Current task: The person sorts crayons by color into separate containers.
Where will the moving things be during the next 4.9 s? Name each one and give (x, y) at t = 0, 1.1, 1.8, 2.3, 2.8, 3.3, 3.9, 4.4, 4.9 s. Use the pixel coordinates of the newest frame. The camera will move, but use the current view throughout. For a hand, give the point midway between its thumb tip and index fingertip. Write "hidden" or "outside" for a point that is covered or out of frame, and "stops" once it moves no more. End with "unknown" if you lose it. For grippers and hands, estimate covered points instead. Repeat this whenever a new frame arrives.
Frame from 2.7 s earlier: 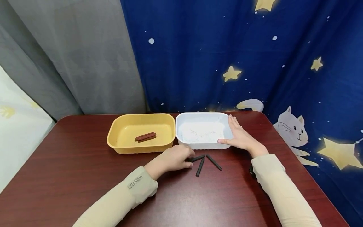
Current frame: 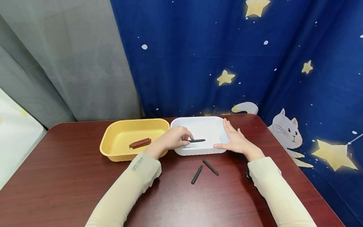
left hand: (188, 142) (189, 137) (200, 140) (205, 153) (208, 169) (210, 172) (204, 173) (205, 173) (204, 166)

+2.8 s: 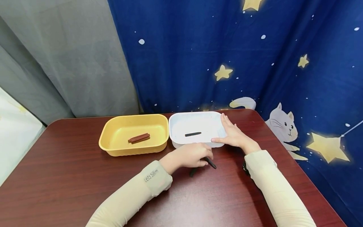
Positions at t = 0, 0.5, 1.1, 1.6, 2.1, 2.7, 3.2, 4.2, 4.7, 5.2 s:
black crayon: (210, 162) (212, 164) (207, 165) (209, 165) (207, 159) (203, 144) (197, 133) (191, 130) (192, 132) (194, 133)
left hand: (206, 163) (208, 166) (202, 167) (203, 167) (202, 160) (198, 146) (193, 136) (187, 131) (187, 133) (191, 135)

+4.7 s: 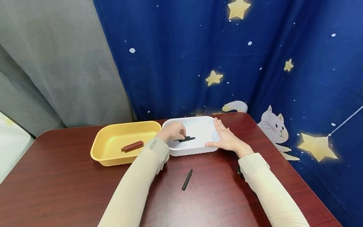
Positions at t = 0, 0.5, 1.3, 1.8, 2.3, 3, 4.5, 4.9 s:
black crayon: (187, 180) (187, 180) (187, 180) (187, 180) (187, 180) (188, 179) (190, 169) (190, 158)
left hand: (181, 139) (185, 140) (185, 136) (184, 155) (184, 177) (184, 182) (183, 171) (184, 159)

